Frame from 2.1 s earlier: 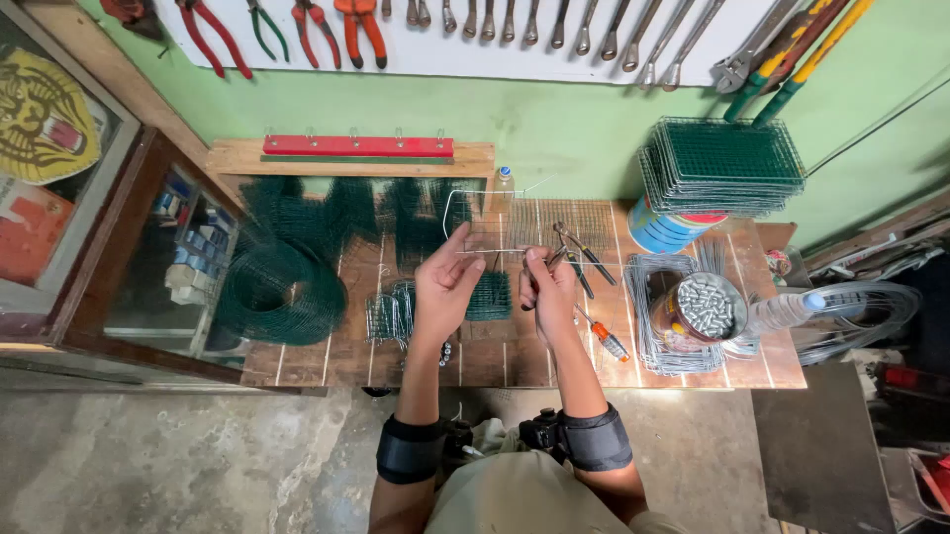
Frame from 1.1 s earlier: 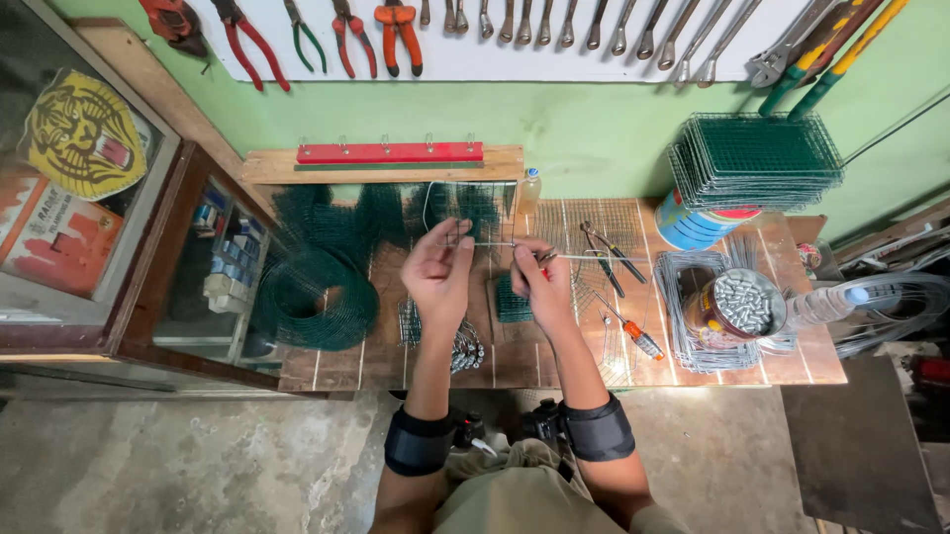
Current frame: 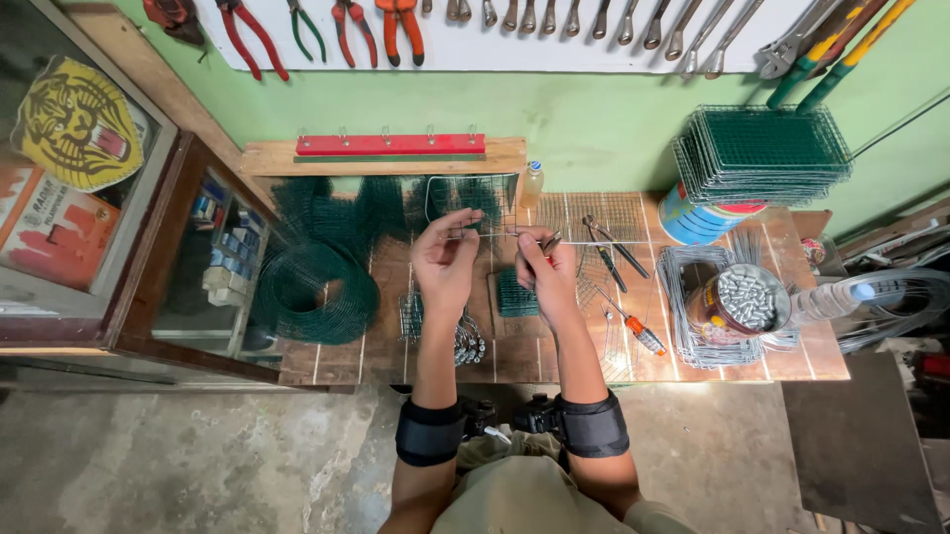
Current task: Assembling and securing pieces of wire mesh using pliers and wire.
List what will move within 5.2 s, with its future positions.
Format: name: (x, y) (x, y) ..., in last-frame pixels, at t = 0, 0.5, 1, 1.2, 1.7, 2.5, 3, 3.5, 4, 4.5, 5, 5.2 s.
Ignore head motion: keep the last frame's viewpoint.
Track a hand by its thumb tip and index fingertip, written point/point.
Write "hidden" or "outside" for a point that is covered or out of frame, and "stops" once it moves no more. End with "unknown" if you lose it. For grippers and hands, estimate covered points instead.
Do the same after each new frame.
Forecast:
small mesh panel on bent wire frame: (466, 209) (475, 211) (477, 209) (473, 214) (467, 221) (463, 222) (460, 221) (450, 218) (458, 222) (464, 224) (465, 226) (477, 225)
red-handled needle-nose pliers: (540, 251) (545, 257) (547, 265) (545, 271) (538, 279) (527, 273) (527, 273) (516, 273) (524, 276) (532, 277) (532, 279) (541, 277)
left hand: (475, 233)/(469, 210) (499, 253)/(483, 205) (498, 249)/(477, 207) (493, 248)/(473, 212) (488, 250)/(472, 225) (492, 262)/(480, 222) (489, 262)/(468, 217) (478, 251)/(455, 217) (487, 251)/(466, 220) (485, 255)/(473, 223) (483, 254)/(474, 225) (495, 261)/(441, 208)
right hand: (524, 237)/(510, 233) (536, 238)/(526, 242) (534, 246)/(521, 243) (528, 253)/(515, 249) (519, 259)/(507, 253) (519, 254)/(512, 262) (516, 253)/(505, 259) (502, 256)/(486, 253) (509, 261)/(498, 255) (516, 260)/(502, 255) (516, 263)/(503, 256) (533, 257)/(526, 263)

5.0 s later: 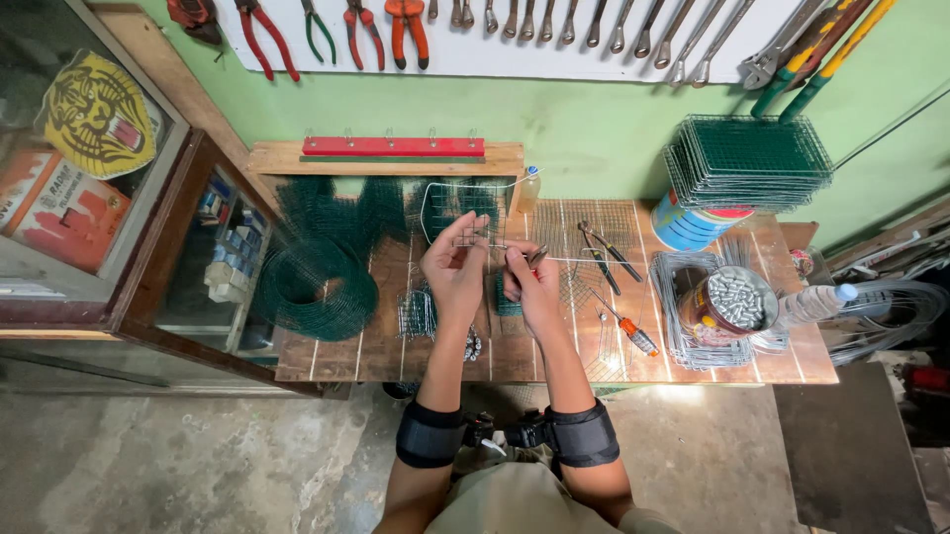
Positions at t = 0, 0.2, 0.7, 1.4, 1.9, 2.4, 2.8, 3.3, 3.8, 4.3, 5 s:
small mesh panel on bent wire frame: (465, 215) (476, 212) (490, 251) (501, 241) (516, 234) (503, 234) (512, 243) (512, 249) (520, 237) (539, 232) (531, 223)
red-handled needle-nose pliers: (528, 264) (536, 260) (550, 265) (627, 281) (653, 281) (604, 298) (589, 305) (596, 310) stops
orange-handled screwdriver: (628, 326) (628, 326) (628, 326) (628, 326) (628, 326) (628, 326) (628, 326) (628, 326) (651, 287) (669, 278) (717, 159)
left hand: (482, 241)/(473, 214) (493, 246)/(442, 195) (469, 258)/(489, 201) (487, 241)/(487, 188) (510, 228)/(497, 183) (499, 229)/(477, 187) (483, 241)/(501, 206) (505, 217)/(501, 201) (514, 215)/(516, 205) (535, 211)/(537, 196) (532, 207)/(535, 180)
right hand: (513, 251)/(500, 245) (529, 244)/(523, 251) (534, 250)/(529, 267) (635, 256)/(621, 262) (660, 258)/(649, 271) (597, 285)/(593, 292) (592, 297)/(588, 291) (613, 316)/(614, 304) (611, 315)/(620, 293) (651, 298)/(647, 285) (670, 231)/(636, 218)

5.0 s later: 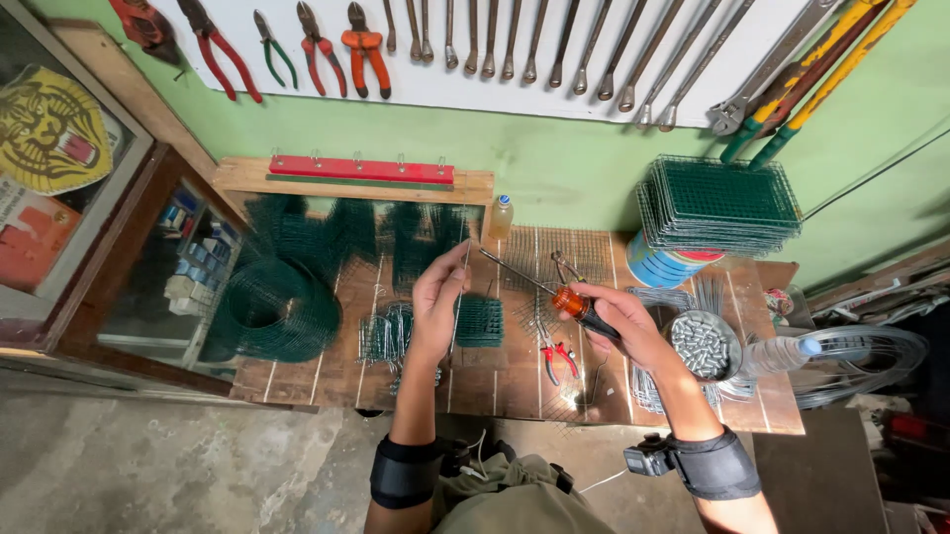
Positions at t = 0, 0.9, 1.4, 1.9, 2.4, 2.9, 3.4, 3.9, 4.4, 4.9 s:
small mesh panel on bent wire frame: (460, 289) (428, 299) (415, 309) (410, 315) (408, 318) (409, 323) (407, 327) (404, 326) (400, 326) (404, 333)
orange-handled screwdriver: (567, 301) (209, 282) (71, 356) (98, 379) hidden hidden hidden hidden hidden (136, 517)
left hand: (462, 274)/(468, 245) (434, 280)/(444, 258) (423, 288)/(435, 270) (423, 291)/(436, 277) (425, 294)/(436, 285) (432, 302)/(441, 294) (436, 307)/(442, 305) (437, 302)/(440, 299) (436, 305)/(441, 298) (443, 315)/(447, 307)
right hand: (602, 305)/(574, 286) (552, 321)/(538, 297) (538, 320)/(513, 292) (521, 320)/(488, 302) (523, 329)/(498, 307) (517, 349)/(492, 317) (516, 355)/(492, 320) (512, 358)/(486, 320) (508, 359)/(489, 324) (499, 366)/(485, 323)

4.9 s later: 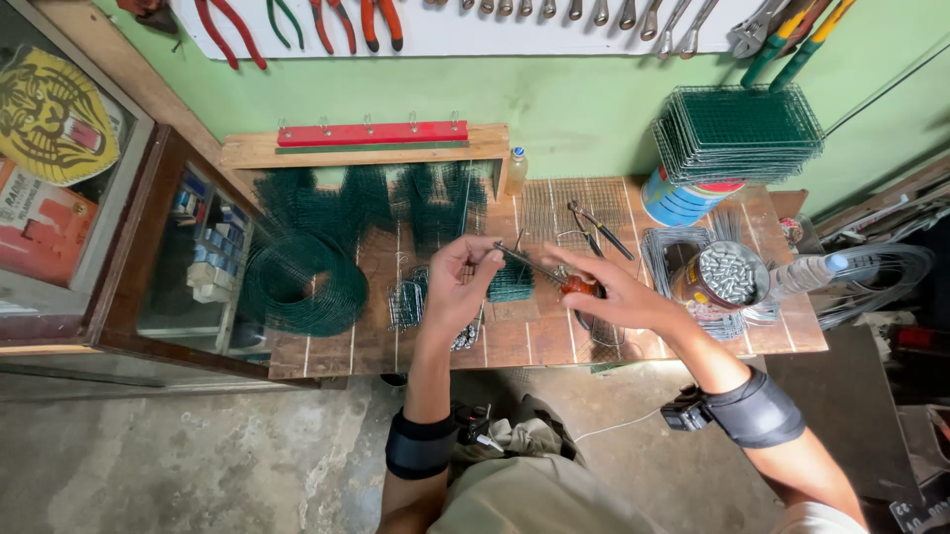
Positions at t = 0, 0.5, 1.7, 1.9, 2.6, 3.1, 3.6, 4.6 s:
small mesh panel on bent wire frame: (460, 277) (468, 300) (476, 310) (473, 309) (479, 311) (488, 311) (493, 313) (496, 319)
orange-handled screwdriver: (574, 285) (590, 288) (578, 276) (576, 273) (576, 289) (573, 249) (572, 265) (560, 243)
left hand: (498, 255)/(501, 247) (500, 269)/(506, 256) (490, 283)/(494, 276) (487, 282)/(490, 278) (488, 280)/(490, 276) (492, 281)/(496, 277) stops
right hand: (564, 297)/(548, 255) (591, 289)/(554, 274) (569, 287)/(539, 248) (580, 289)/(540, 264) (572, 309)/(533, 275) (571, 270)/(540, 251) (559, 272)/(536, 250) (554, 257)/(525, 248)

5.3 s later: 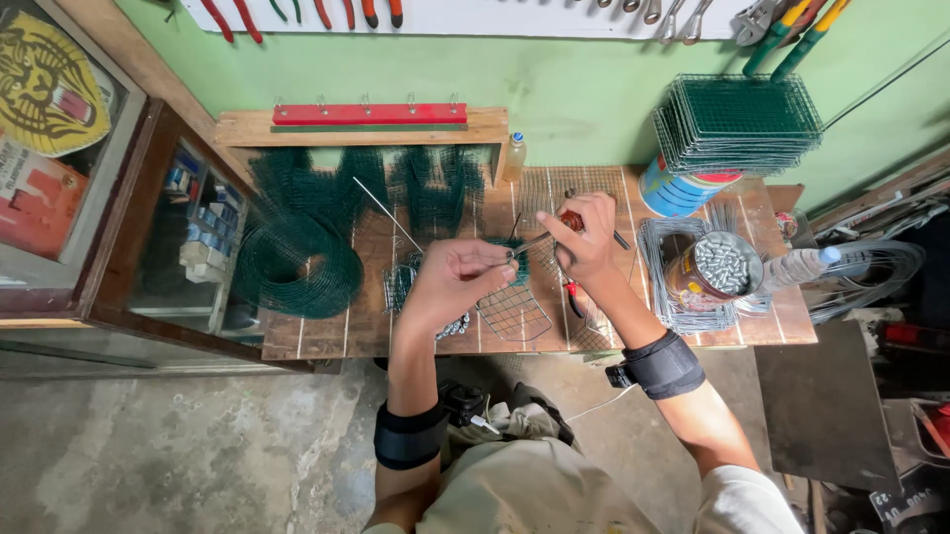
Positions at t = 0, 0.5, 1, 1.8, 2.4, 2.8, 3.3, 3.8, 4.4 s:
small mesh panel on bent wire frame: (502, 301) (494, 284) (492, 263) (499, 225) (518, 217) (539, 206) (544, 211) (553, 211) (575, 208)
red-handled needle-nose pliers: (574, 294) (574, 294) (574, 294) (574, 294) (574, 294) (576, 281) (587, 285) (596, 287) (673, 206)
orange-handled screwdriver: (567, 224) (543, 232) (548, 226) (630, 171) (687, 221) (809, 195) stops
left hand: (506, 273)/(509, 259) (494, 255)/(488, 238) (511, 251)/(509, 229) (498, 210)/(489, 204) (518, 200)/(524, 186) (534, 192)/(533, 176) (538, 195)/(531, 173) (545, 200)/(525, 166) (566, 190)/(555, 162)
right hand: (555, 231)/(539, 214) (537, 243)/(531, 236) (516, 241)/(511, 239) (566, 207)/(564, 208) (624, 295)/(620, 273) (569, 303)/(575, 267) (579, 304)/(587, 275) (609, 287)/(603, 291) (705, 227)/(663, 214)

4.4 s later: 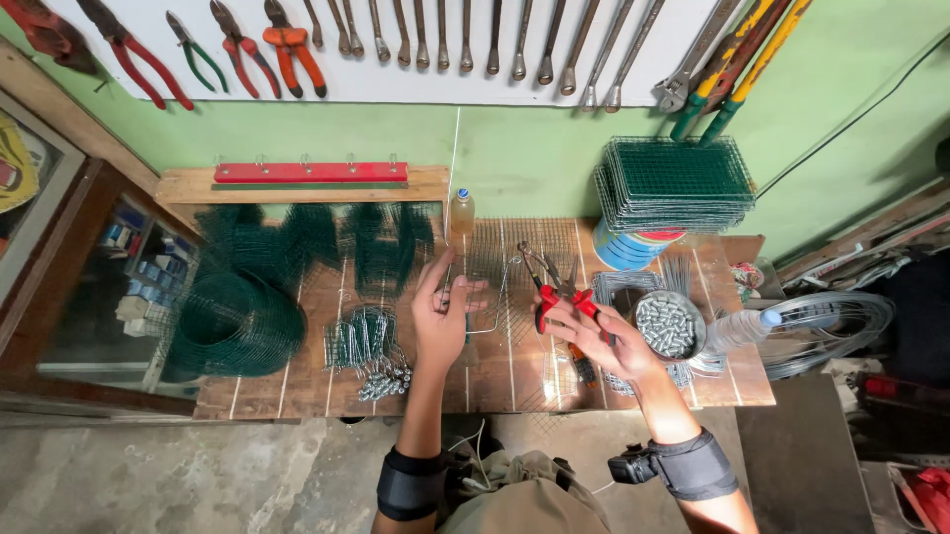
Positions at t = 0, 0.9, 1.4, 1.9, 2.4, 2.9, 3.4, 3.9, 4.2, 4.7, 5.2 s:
small mesh panel on bent wire frame: (473, 295) (476, 297) (472, 304) (474, 310) (473, 309) (463, 298) (469, 311) (461, 308) (473, 313) stops
red-handled needle-nose pliers: (560, 298) (543, 294) (540, 298) (539, 300) (538, 301) (545, 305) (546, 355) stops
orange-handled screwdriver: (576, 353) (576, 353) (576, 353) (576, 353) (576, 353) (576, 353) (576, 353) (582, 354) (582, 326) (545, 292) (533, 293)
left hand: (462, 279)/(454, 249) (466, 282)/(460, 253) (454, 280)/(454, 253) (456, 287)/(457, 259) (457, 286)/(454, 259) (451, 285)/(431, 251) (459, 298)/(431, 251) (449, 288)/(422, 254) (459, 291)/(441, 251) (463, 292)/(448, 254) (462, 294)/(450, 253)
right hand: (597, 317)/(562, 301) (553, 307)/(535, 304) (549, 319)/(538, 308) (545, 322)/(542, 310) (543, 321)/(529, 313) (551, 309)/(542, 311) (545, 371)/(551, 364) (581, 375)/(582, 340) (589, 336)/(595, 317) (567, 306)/(559, 275) (567, 293)/(545, 272)

